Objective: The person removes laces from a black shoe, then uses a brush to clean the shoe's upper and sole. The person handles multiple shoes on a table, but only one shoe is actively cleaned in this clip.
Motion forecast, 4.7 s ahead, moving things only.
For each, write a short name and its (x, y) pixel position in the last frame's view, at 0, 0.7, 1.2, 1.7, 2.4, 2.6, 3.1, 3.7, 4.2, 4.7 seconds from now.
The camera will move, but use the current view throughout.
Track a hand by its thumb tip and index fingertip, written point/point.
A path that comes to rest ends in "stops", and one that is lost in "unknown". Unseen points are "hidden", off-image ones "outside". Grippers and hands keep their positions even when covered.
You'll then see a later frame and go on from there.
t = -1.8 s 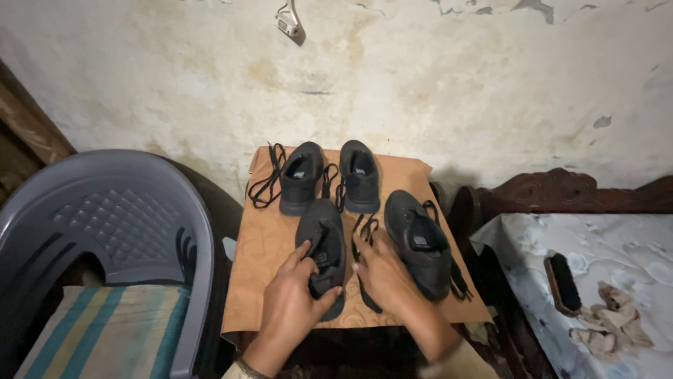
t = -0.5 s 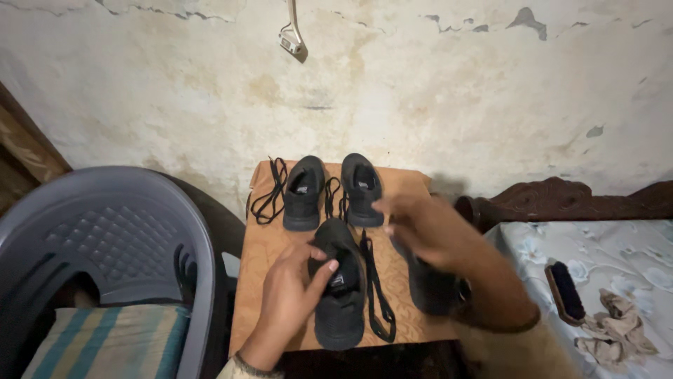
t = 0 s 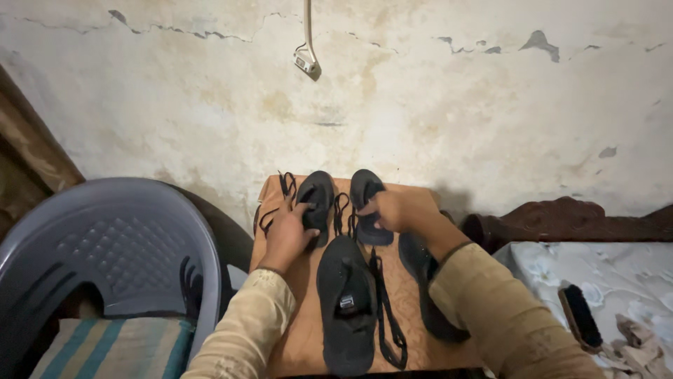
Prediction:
black shoe: (369, 206) (377, 208) (381, 207) (382, 210) (373, 211) (371, 211) stops
left hand: (315, 232)/(307, 201) (317, 231)/(307, 207) (316, 226)/(307, 202) (358, 223)/(357, 222) (353, 199)/(354, 197) (355, 193)/(354, 189) (316, 204)/(318, 183) (338, 285)/(338, 269) stops
right hand: (380, 229)/(363, 215) (388, 221)/(377, 215) (387, 211)/(374, 210) (389, 216)/(380, 211) (375, 217)/(367, 216) (387, 220)/(377, 219) (398, 229)/(386, 215) (352, 288)/(342, 272) (355, 285)/(345, 275) (356, 284)/(346, 274)

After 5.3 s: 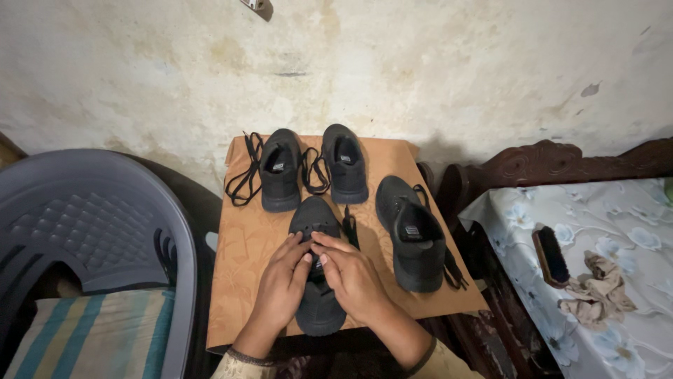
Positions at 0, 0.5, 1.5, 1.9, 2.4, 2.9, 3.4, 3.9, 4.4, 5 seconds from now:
black shoe: (318, 264) (321, 265) (355, 266) (355, 266) (295, 277) (238, 268) (245, 258) stops
black shoelace: (350, 230) (350, 230) (350, 230) (350, 230) (350, 230) (350, 230) (358, 268) (315, 269) (273, 274) (300, 255)
left hand: (307, 257)/(308, 242) (303, 249)/(302, 235) (437, 305)/(435, 268) (373, 303)/(362, 267) (316, 326)/(288, 304) (252, 313)/(222, 290) (344, 333)/(353, 311) (331, 349)/(332, 345) (289, 345)/(287, 330) (327, 316)/(326, 290)
right hand: (324, 258)/(316, 248) (329, 260)/(320, 243) (446, 285)/(454, 256) (418, 302)/(414, 279) (325, 318)/(319, 270) (258, 312)/(253, 267) (335, 249)/(322, 229) (299, 268)/(307, 256) (268, 267)/(264, 249) (408, 280)/(421, 240)

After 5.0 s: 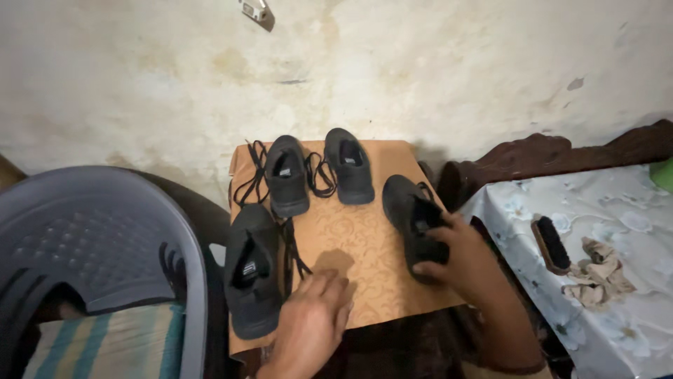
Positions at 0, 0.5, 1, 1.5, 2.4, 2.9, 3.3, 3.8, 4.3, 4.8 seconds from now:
black shoe: (416, 225) (450, 241) (541, 200) (541, 200) (488, 221) (428, 232) (414, 236) (393, 238) (390, 239) (385, 240)
wooden shoe brush: (551, 244) (551, 244) (551, 244) (536, 226) (488, 186) (475, 172) (444, 203) (447, 213) (426, 213) (413, 211)
left hand: (345, 306)/(343, 281) (390, 252)/(383, 242) (605, 263)/(614, 232) (569, 262)/(569, 236) (435, 213)/(402, 191) (368, 247)/(364, 220) (382, 208)/(379, 218) (346, 183)/(374, 217) (345, 180)/(385, 218) (340, 179)/(376, 216)
right hand: (420, 269)/(429, 231) (431, 284)/(435, 258) (546, 229)/(540, 216) (523, 231)/(542, 221) (513, 186)/(483, 189) (490, 166)/(456, 159) (451, 221)/(440, 193) (442, 227)/(421, 212) (427, 233)/(409, 217) (419, 222)/(411, 209)

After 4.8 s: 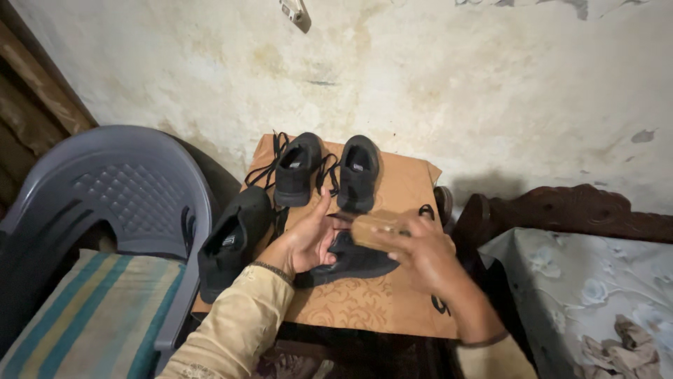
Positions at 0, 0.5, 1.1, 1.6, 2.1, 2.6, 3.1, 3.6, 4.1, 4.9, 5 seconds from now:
wooden shoe brush: (393, 234) (411, 226) (400, 232) (409, 228) (404, 238) (390, 242) (363, 230) (338, 226) (338, 228) (380, 233) (392, 234)
left hand: (324, 188)/(360, 231) (338, 232)/(326, 203) (353, 287)/(349, 281) (340, 255)/(328, 244) (342, 221)/(338, 217) (336, 235)/(332, 204) (313, 189)/(340, 205) (305, 182)/(338, 203) stops
right hand: (397, 246)/(392, 231) (412, 244)/(402, 221) (411, 251)/(394, 228) (411, 242)/(413, 211) (403, 253)/(399, 217) (387, 247)/(386, 216) (372, 249)/(370, 217) (354, 248)/(349, 218) (355, 245)/(352, 216) (379, 253)/(381, 229) (385, 248)/(389, 227)

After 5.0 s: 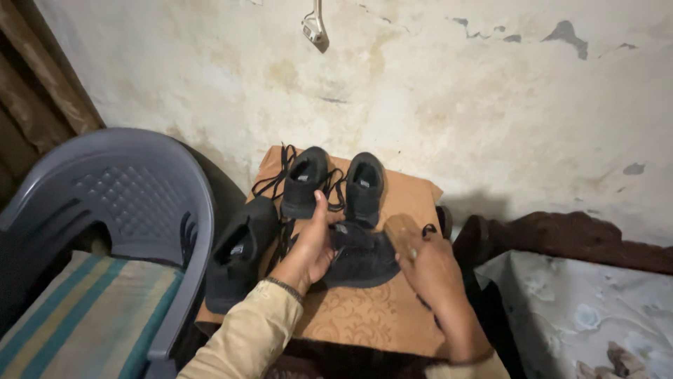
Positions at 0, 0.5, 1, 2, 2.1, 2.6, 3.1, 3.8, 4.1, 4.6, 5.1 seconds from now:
black shoe: (349, 257) (348, 254) (347, 257) (345, 249) (344, 253) (347, 262) (353, 274) (357, 268) (356, 268) (354, 267) (352, 262)
wooden shoe brush: (409, 243) (413, 241) (401, 246) (374, 242) (366, 250) (407, 241) (422, 252) (372, 252) (421, 241) (420, 234) (419, 229)
left hand: (317, 192)/(351, 216) (319, 191)/(350, 214) (323, 196)/(350, 209) (344, 272)/(323, 218) (341, 273)/(323, 219) (336, 300)/(323, 243) (319, 308)/(292, 229) (347, 296)/(297, 234) (343, 303)/(291, 237) (342, 298)/(286, 236) (341, 298)/(284, 235)
right hand: (392, 259)/(397, 239) (399, 259)/(404, 240) (396, 259)/(397, 240) (374, 260)/(372, 236) (370, 274)/(368, 245) (410, 264)/(404, 239) (428, 273)/(414, 240) (375, 258)/(370, 249) (416, 249)/(402, 237) (417, 225)/(411, 223) (419, 239)/(408, 222)

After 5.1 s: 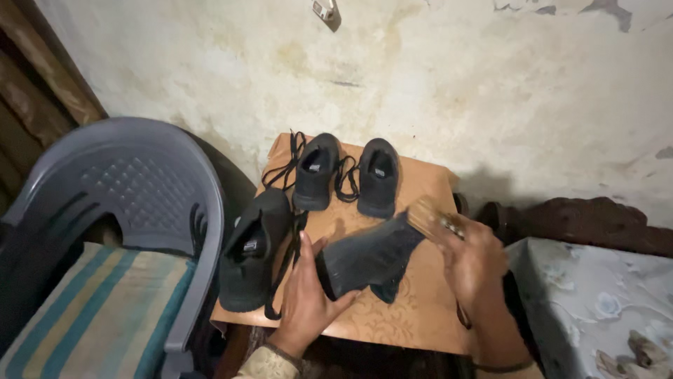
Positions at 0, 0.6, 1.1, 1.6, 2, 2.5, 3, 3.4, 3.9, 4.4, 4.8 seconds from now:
black shoe: (369, 259) (368, 261) (369, 260) (370, 256) (369, 255) (366, 260) (366, 253) (367, 251) (366, 257) (377, 251) (363, 243)
wooden shoe brush: (441, 224) (427, 221) (438, 217) (456, 215) (438, 215) (407, 228) (378, 255) (353, 269) (378, 243) (469, 214) (478, 195)
left hand: (357, 295)/(298, 232) (355, 293)/(297, 229) (353, 289)/(290, 228) (351, 287)/(286, 228) (352, 285)/(283, 228) (350, 283)/(282, 226) (348, 281)/(282, 225) (345, 282)/(285, 222) (347, 281)/(285, 223) (353, 271)/(330, 220) (422, 230)/(407, 202)
right hand: (440, 234)/(428, 216) (419, 249)/(401, 225) (444, 219)/(426, 203) (443, 216)/(432, 202) (428, 213)/(431, 209) (416, 244)/(400, 226) (387, 269)/(367, 252) (374, 286)/(352, 276) (388, 268)/(372, 252) (476, 232)/(470, 203) (480, 219)/(492, 183)

